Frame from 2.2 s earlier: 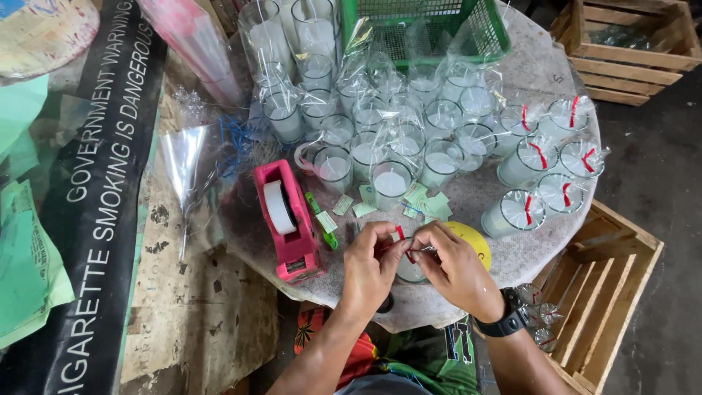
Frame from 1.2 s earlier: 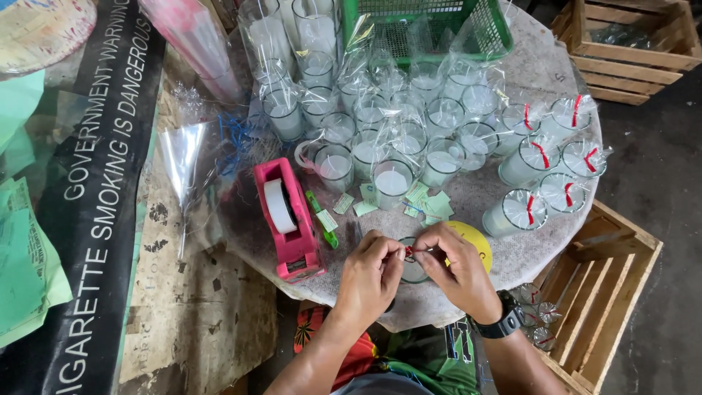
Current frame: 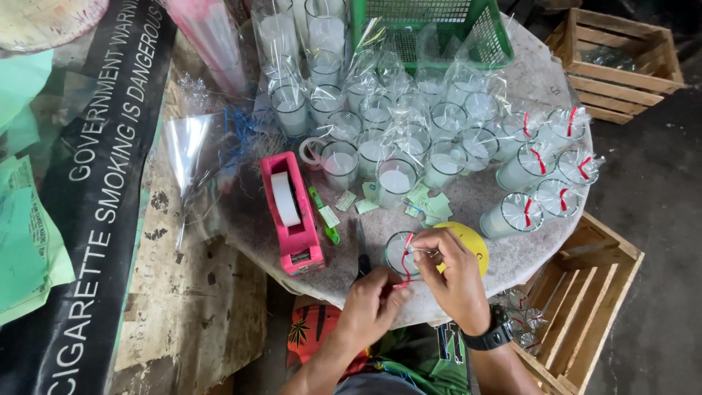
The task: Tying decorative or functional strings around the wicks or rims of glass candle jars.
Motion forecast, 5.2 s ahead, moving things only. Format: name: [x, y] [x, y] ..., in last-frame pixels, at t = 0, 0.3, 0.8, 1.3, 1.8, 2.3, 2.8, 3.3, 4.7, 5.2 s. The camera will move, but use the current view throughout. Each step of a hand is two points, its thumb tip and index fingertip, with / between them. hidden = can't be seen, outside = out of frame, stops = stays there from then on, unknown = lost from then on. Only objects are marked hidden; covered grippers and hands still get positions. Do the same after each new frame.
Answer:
cellophane-wrapped glass candle jar: [405, 253] [404, 249] [398, 245] [395, 250] [404, 250] [404, 250] [404, 250] [404, 250] [429, 241] [513, 184]
black-handled scissors: [363, 259] [363, 259] [363, 259] [363, 259] [368, 274] [354, 285] [405, 318] [414, 295] [388, 241] [354, 220]
long red ribbon: [405, 269] [387, 269] [403, 272] [407, 275] [401, 282] [413, 292] [426, 283] [427, 285] [431, 319] [431, 319]
left hand: [407, 288]/[398, 290] [400, 279]/[381, 285] [404, 292]/[401, 296] [432, 320]/[425, 324] [369, 294]/[364, 277] [344, 311]/[338, 269] [406, 376]/[407, 335] [417, 335]/[409, 306] [357, 254]/[364, 235] [326, 253]/[331, 211]
right hand: [418, 252]/[415, 248] [417, 260]/[426, 217] [406, 242]/[396, 241] [401, 233]/[392, 237] [395, 275]/[422, 227] [421, 270]/[424, 264] [438, 263]/[434, 268] [438, 263]/[433, 273] [421, 228]/[422, 232] [430, 265]/[433, 210]

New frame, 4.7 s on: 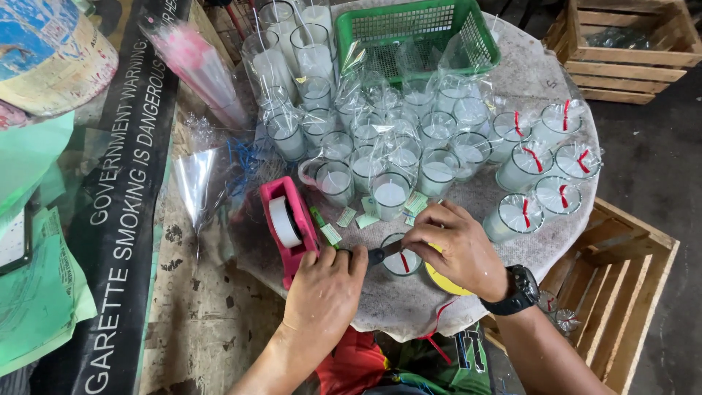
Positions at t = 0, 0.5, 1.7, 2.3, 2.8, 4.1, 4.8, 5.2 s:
cellophane-wrapped glass candle jar: [401, 255] [465, 201] stops
cellophane-wrapped glass candle jar: [467, 155] [467, 155] [499, 148] [484, 195] [396, 279] [388, 287] stops
black-handled scissors: [375, 256] [336, 239] [367, 282] [360, 265] [358, 253] stops
left hand: [350, 270]/[355, 251] [316, 272]/[314, 232] [358, 312]/[348, 281] [374, 303]/[358, 291] [239, 182]/[237, 188] [299, 262]/[301, 268] [376, 256]/[377, 237] [366, 277]/[370, 253]
right hand: [406, 240]/[408, 244] [414, 277]/[416, 221] [494, 130]/[495, 135] [533, 165]/[532, 166] [429, 266]/[423, 268] [418, 293]/[418, 286] [445, 289]/[430, 277] [457, 272]/[446, 263]

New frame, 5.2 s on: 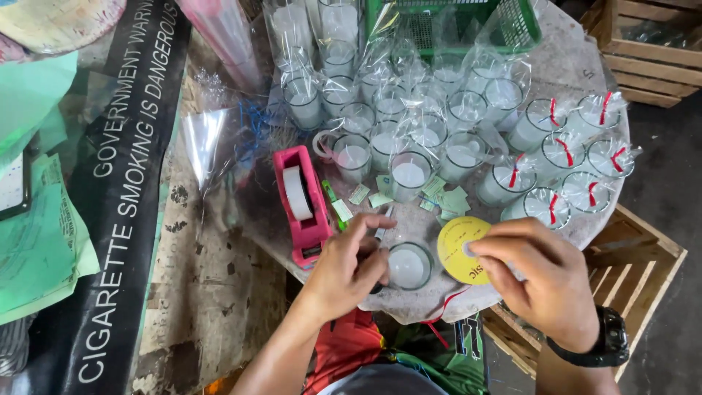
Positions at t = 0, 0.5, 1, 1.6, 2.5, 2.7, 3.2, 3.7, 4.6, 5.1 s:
left hand: [385, 252]/[391, 228] [392, 294]/[391, 234] [404, 278]/[400, 254] [403, 292]/[400, 250] [388, 260]/[401, 251] [396, 267]/[390, 239] [401, 265]/[392, 258] [421, 284]/[390, 233] [411, 261]/[407, 262] [413, 265]/[402, 262]
right hand: [485, 256]/[473, 246] [416, 292]/[419, 229] [428, 281]/[429, 236] [414, 285]/[414, 232] [425, 278]/[426, 240] [410, 281]/[406, 242] [419, 262]/[416, 257] [411, 255]/[426, 258] [431, 255]/[418, 250] [423, 266]/[417, 255]

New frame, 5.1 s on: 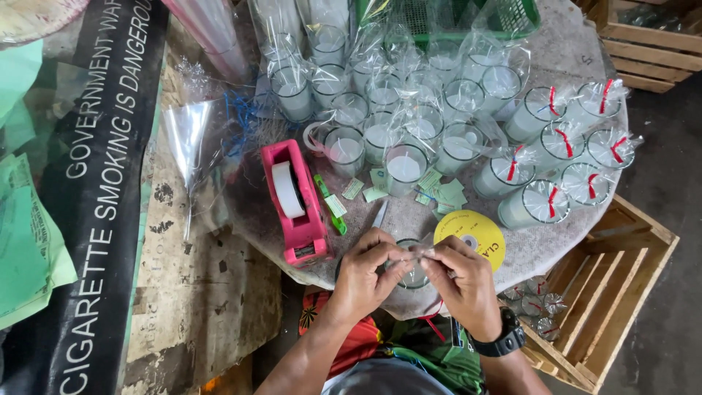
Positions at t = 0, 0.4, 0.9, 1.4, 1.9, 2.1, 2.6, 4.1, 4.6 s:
cellophane-wrapped glass candle jar: [410, 264] [409, 266] [410, 270] [413, 272] [427, 287] [407, 301] [415, 290] [435, 253] [418, 261]
left hand: [411, 261]/[401, 258] [408, 259]/[404, 258] [404, 264]/[397, 261] [407, 262]/[402, 262] [381, 214]/[384, 205] [407, 223]/[410, 212] [421, 256]/[405, 242] [392, 240]/[390, 250] [436, 284]/[441, 270]
right hand: [422, 261]/[415, 250] [417, 268]/[413, 255] [420, 270]/[415, 258] [419, 272]/[415, 254] [447, 277]/[426, 282] [418, 298]/[397, 289] [416, 271]/[409, 274] [470, 223]/[446, 226] [483, 251]/[470, 250]

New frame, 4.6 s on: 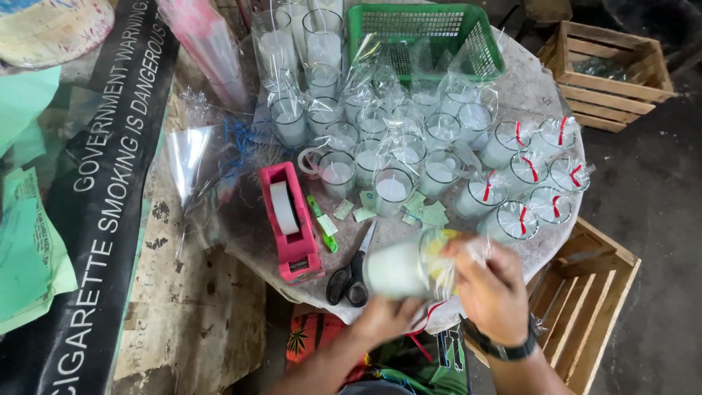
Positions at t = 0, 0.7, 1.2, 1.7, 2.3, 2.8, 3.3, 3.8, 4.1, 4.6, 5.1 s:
cellophane-wrapped glass candle jar: [406, 268] [413, 230] [411, 269] [416, 268] [414, 265] [415, 271] [415, 269] [421, 274] stops
thin gold string: hidden hidden hidden hidden hidden hidden [413, 252] [453, 289] [444, 265] [425, 257] [428, 258]
left hand: [422, 295]/[426, 283] [427, 288]/[428, 272] [385, 283]/[389, 290] [381, 262]/[383, 280] [403, 295]/[402, 303] [407, 263]/[424, 253] [420, 249]/[416, 248] [423, 255]/[426, 258] [425, 248]/[416, 243] [419, 255]/[413, 261] [422, 256]/[413, 263]
right hand: [462, 257]/[451, 256] [452, 229]/[438, 229] [418, 260]/[409, 258] [414, 262]/[417, 270] [429, 262]/[435, 238] [420, 262]/[420, 257] [422, 258]/[417, 252] [424, 257]/[423, 258] [433, 259]/[427, 255] [431, 261]/[430, 253] [433, 273]/[433, 274]

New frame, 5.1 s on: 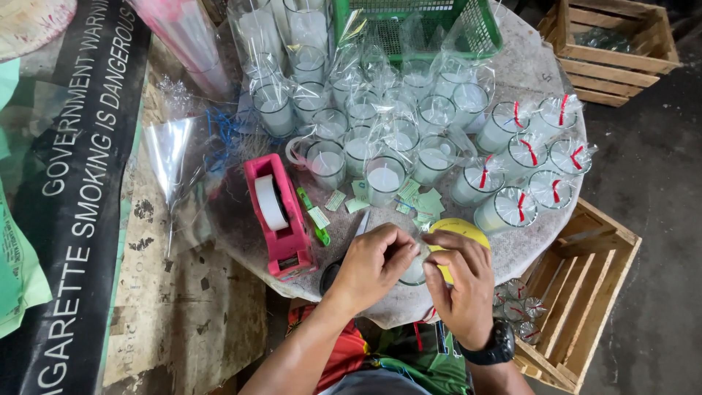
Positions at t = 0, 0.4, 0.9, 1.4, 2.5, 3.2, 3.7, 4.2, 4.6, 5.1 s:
black-handled scissors: [340, 264] [340, 264] [340, 264] [340, 264] [340, 264] [340, 264] [340, 264] [361, 228] [353, 257] [350, 328]
left hand: [415, 246]/[407, 253] [398, 242]/[378, 243] [392, 228]/[379, 224] [402, 239]/[400, 238] [406, 243]/[402, 237] [410, 249]/[406, 255] [378, 242]/[369, 242] [368, 234]/[361, 230] [346, 281]/[347, 258] [352, 354]/[360, 330]
right hand: [427, 264]/[427, 264] [474, 286]/[463, 305] [430, 354]/[423, 350] [443, 281]/[427, 273] [422, 261]/[422, 261] [419, 267]/[424, 261] [454, 275]/[451, 286] [441, 282]/[438, 287] [409, 284]/[425, 262] [404, 260]/[403, 259]

